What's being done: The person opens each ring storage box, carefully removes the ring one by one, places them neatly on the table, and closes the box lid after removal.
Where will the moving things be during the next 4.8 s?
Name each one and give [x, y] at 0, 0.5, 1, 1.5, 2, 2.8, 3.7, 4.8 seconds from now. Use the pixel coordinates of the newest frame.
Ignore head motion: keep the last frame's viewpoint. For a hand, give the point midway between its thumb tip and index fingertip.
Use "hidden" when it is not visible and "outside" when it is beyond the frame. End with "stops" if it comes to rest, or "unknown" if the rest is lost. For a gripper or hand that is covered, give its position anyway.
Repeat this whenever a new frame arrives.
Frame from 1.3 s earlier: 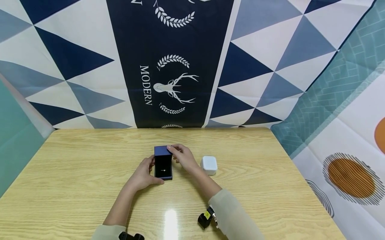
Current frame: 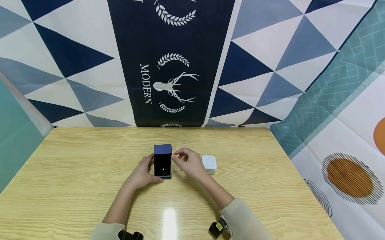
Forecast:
right hand: [179, 156] [178, 163] [174, 167] [172, 170] [171, 170] [169, 170] [170, 170] [172, 171]

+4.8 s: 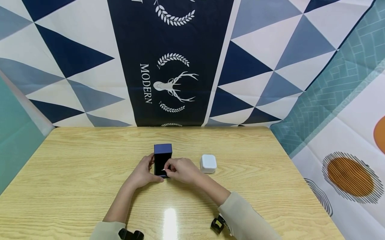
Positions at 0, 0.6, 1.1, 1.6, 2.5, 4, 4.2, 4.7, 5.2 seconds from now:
small gemstone ring: [164, 170] [163, 173] [162, 175] [161, 176] [158, 180] [155, 187] stops
right hand: [172, 171] [171, 173] [170, 175] [169, 176] [165, 180] [162, 187] stops

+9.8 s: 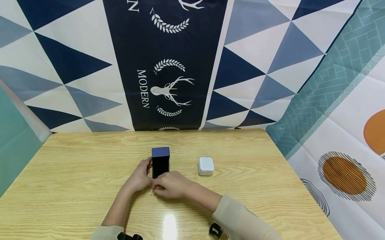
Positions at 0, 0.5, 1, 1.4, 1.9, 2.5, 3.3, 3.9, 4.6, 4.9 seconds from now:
right hand: [160, 192] [163, 184] [169, 173] [175, 166] [177, 160] [177, 150] [174, 147] [171, 147] stops

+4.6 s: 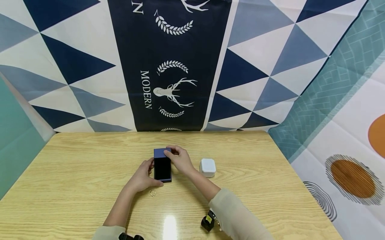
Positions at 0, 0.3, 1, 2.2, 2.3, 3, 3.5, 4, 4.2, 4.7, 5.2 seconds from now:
right hand: [171, 149] [171, 150] [172, 151] [172, 153] [172, 153] [172, 155] [172, 155] stops

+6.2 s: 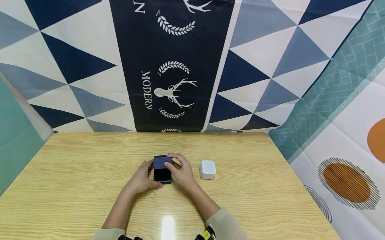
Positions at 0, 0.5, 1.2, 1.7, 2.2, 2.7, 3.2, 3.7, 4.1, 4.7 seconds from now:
right hand: [172, 160] [172, 161] [171, 161] [172, 162] [171, 164] [171, 166] [171, 169] stops

